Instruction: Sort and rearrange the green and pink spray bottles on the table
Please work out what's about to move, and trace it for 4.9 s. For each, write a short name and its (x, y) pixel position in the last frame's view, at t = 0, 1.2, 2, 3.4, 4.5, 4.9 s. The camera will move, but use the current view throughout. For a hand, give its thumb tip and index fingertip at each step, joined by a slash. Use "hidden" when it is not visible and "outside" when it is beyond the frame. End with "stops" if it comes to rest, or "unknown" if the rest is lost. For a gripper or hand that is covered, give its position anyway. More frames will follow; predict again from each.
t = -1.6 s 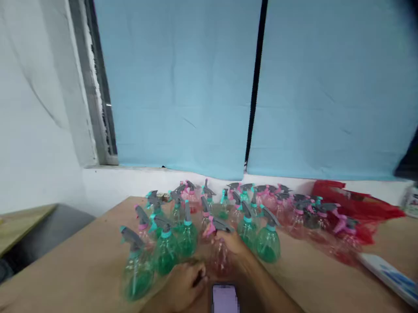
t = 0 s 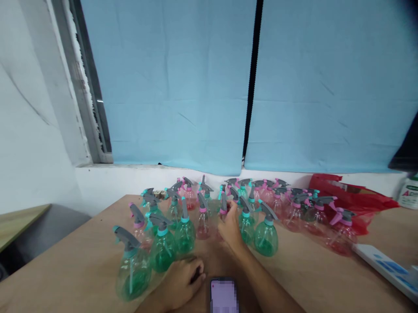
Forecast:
green spray bottle: (246, 225) (232, 239) (213, 253) (219, 251) (219, 250) (228, 240)

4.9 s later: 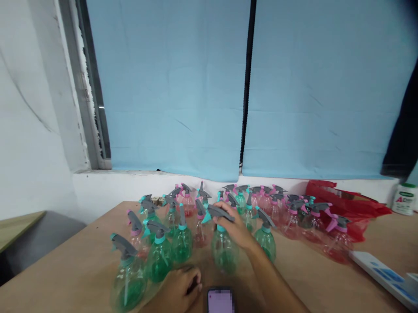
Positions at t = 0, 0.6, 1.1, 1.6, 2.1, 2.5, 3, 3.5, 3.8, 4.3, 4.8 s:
green spray bottle: (224, 246) (241, 232) stops
green spray bottle: (265, 241) (265, 241) (265, 241) (265, 241) (266, 247) (232, 248) (218, 251) (214, 255) (214, 258) (216, 258) (219, 257)
right hand: (216, 219)/(212, 214) (235, 210)/(233, 205) (236, 212)/(233, 207) (245, 201)/(242, 194) (261, 218)/(261, 220) (232, 221)/(233, 226) (212, 222)/(210, 220) (208, 232)/(207, 231) (209, 237)/(204, 237) (212, 237)/(204, 232) (216, 237)/(208, 235)

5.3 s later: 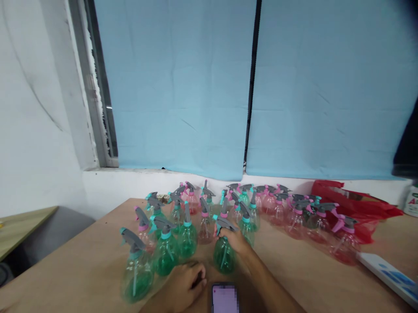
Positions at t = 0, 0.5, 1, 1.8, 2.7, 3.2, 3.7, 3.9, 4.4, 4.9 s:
green spray bottle: (224, 252) (224, 252) (230, 249) (265, 232) stops
pink spray bottle: (235, 216) (235, 216) (235, 216) (235, 216) (235, 216) (234, 212) (228, 182) (218, 217) (219, 249) (222, 253)
right hand: (221, 234)/(212, 227) (220, 231)/(214, 229) (222, 217)/(218, 220) (264, 207)/(263, 205) (240, 195)/(240, 190) (233, 194)/(234, 192) (235, 166)/(234, 164) (226, 187)/(223, 185) (218, 226)/(215, 221) (215, 235)/(211, 227)

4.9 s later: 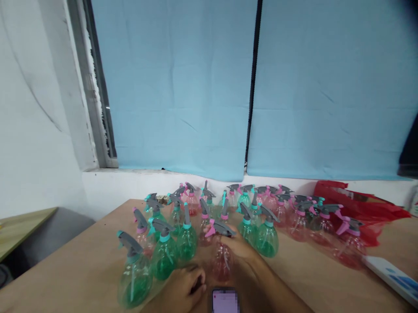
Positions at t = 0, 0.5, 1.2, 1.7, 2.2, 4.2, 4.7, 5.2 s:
pink spray bottle: (222, 257) (225, 259) (225, 259) (226, 260) (226, 259) (270, 257) stops
left hand: (202, 288)/(202, 288) (201, 288)/(201, 288) (201, 288)/(202, 288) (201, 288)/(201, 287) (201, 288)/(201, 288) (201, 287)/(201, 288) (188, 293)/(194, 290) (143, 274)/(119, 256)

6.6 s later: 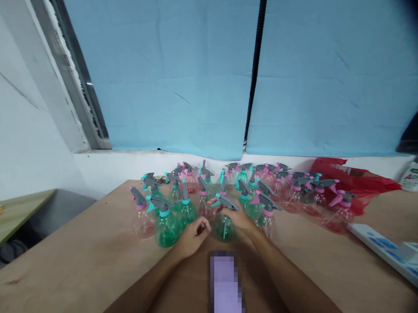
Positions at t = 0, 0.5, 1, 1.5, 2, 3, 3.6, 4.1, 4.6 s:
green spray bottle: (224, 223) (227, 228) (228, 229) (227, 230) (227, 230) (214, 230) (120, 259) (124, 253) (129, 247)
green spray bottle: (167, 225) (167, 225) (167, 225) (167, 225) (167, 225) (167, 225) (167, 225) (164, 228) (179, 235)
left hand: (211, 227)/(208, 232) (214, 233)/(207, 241) (213, 231)/(202, 240) (214, 230)/(205, 240) (214, 231)/(206, 241) (223, 244)/(211, 211) (132, 263)/(117, 248) unknown
right hand: (221, 213)/(212, 205) (224, 216)/(216, 212) (224, 215)/(216, 211) (224, 215)/(217, 212) (224, 215)/(218, 212) (211, 208)/(206, 194) (193, 221)/(185, 201) (156, 221)/(149, 212) (182, 219)/(175, 220)

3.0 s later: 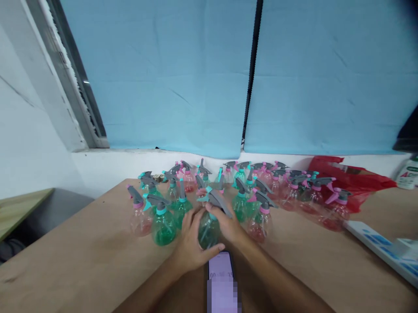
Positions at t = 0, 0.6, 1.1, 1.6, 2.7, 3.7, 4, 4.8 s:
green spray bottle: (210, 227) (115, 257) (121, 251) (125, 246) stops
green spray bottle: (163, 224) (163, 224) (162, 226) (175, 233) (220, 226) (221, 227) (222, 228) hidden
left hand: (219, 242)/(207, 209) (128, 261)/(114, 245) unknown
right hand: (206, 205)/(202, 192) (189, 219)/(181, 199) (153, 219)/(145, 209) (178, 217)/(171, 218) (214, 212)/(209, 209) (217, 214)/(207, 207) (217, 214)/(207, 206) unknown

